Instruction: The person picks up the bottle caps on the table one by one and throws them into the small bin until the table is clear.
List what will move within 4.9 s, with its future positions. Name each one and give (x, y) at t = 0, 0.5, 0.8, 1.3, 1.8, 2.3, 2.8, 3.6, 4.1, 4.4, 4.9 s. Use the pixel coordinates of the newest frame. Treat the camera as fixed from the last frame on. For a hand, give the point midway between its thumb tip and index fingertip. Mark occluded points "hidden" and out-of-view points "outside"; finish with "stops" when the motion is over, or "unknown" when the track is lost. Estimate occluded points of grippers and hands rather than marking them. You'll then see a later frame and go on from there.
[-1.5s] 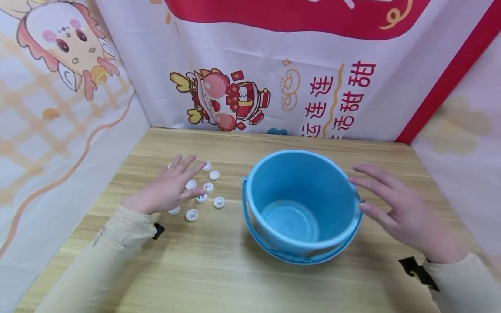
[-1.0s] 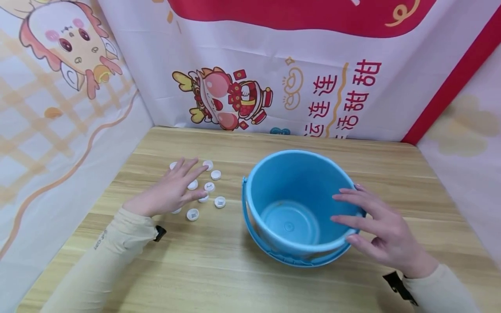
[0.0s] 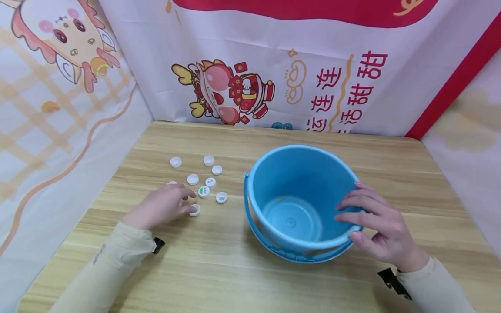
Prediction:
white bottle cap: (195, 210) (195, 210) (196, 208) (200, 191) (231, 163) (279, 151) (307, 153) (310, 205) stops
left hand: (193, 204) (194, 213) (195, 210) (202, 193) (229, 167) (277, 155) (304, 158) (308, 163) (279, 152) (250, 158) (209, 173)

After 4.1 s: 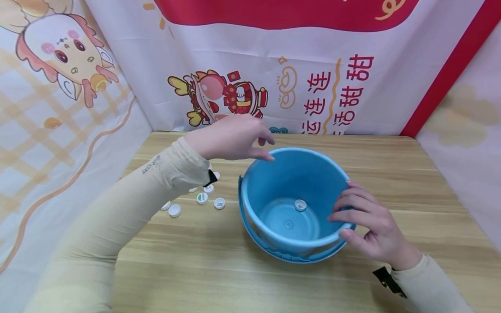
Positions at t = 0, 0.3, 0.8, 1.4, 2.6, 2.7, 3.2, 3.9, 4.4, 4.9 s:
white bottle cap: (175, 210) (175, 210) (175, 210) (175, 210) (174, 208) (174, 209) (174, 209) (174, 209) (176, 210) (191, 183)
left hand: (269, 154) (242, 162) (204, 178) (180, 200) (176, 214) (175, 214) (175, 215) (176, 215) (177, 211) (194, 187)

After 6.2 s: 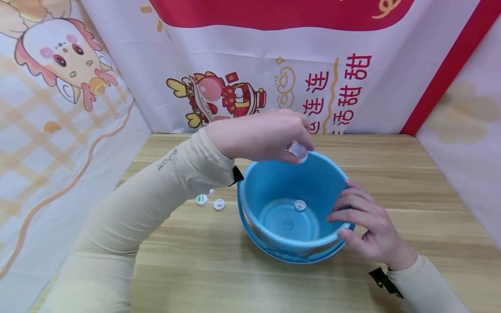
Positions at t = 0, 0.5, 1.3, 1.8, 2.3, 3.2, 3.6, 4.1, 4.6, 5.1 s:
white bottle cap: (299, 152) (306, 169) (300, 203) stops
left hand: (303, 162) (307, 177) (300, 171) (261, 164) (224, 173) (201, 200) (204, 202) stops

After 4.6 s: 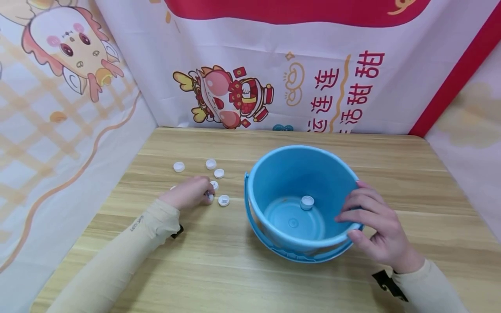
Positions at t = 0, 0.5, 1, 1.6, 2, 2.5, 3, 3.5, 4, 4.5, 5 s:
white bottle cap with green label: (209, 197) (209, 197) (209, 195) (231, 150) (274, 150) (300, 176) (310, 183) (295, 229) stops
left hand: (209, 201) (209, 200) (210, 197) (233, 156) (274, 158) (303, 186) (312, 193) (313, 192) (290, 179) (233, 174) (181, 184)

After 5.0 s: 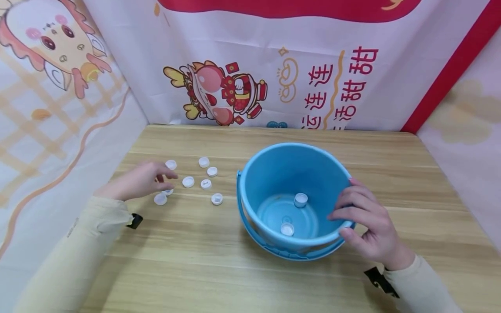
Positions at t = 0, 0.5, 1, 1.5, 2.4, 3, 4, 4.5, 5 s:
white bottle cap: (160, 199) (161, 198) (161, 199) (162, 199) (175, 196) (222, 174) (284, 150) (284, 157) (273, 213)
left hand: (173, 183) (161, 198) (162, 200) (164, 199) (179, 199) (227, 180) (287, 158) (287, 162) (284, 161)

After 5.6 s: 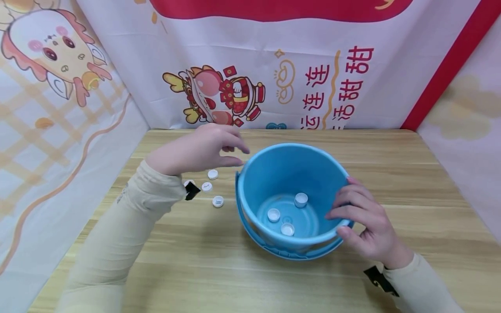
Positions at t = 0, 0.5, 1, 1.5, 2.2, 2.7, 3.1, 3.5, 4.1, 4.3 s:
white bottle cap: hidden (168, 193) (169, 192) (171, 192) (171, 191) (171, 191) (171, 191) (171, 191) (177, 177) (192, 175)
left hand: (241, 162) (188, 173) (170, 194) (172, 195) (171, 195) (171, 195) (171, 196) (170, 195) (180, 181) (195, 179)

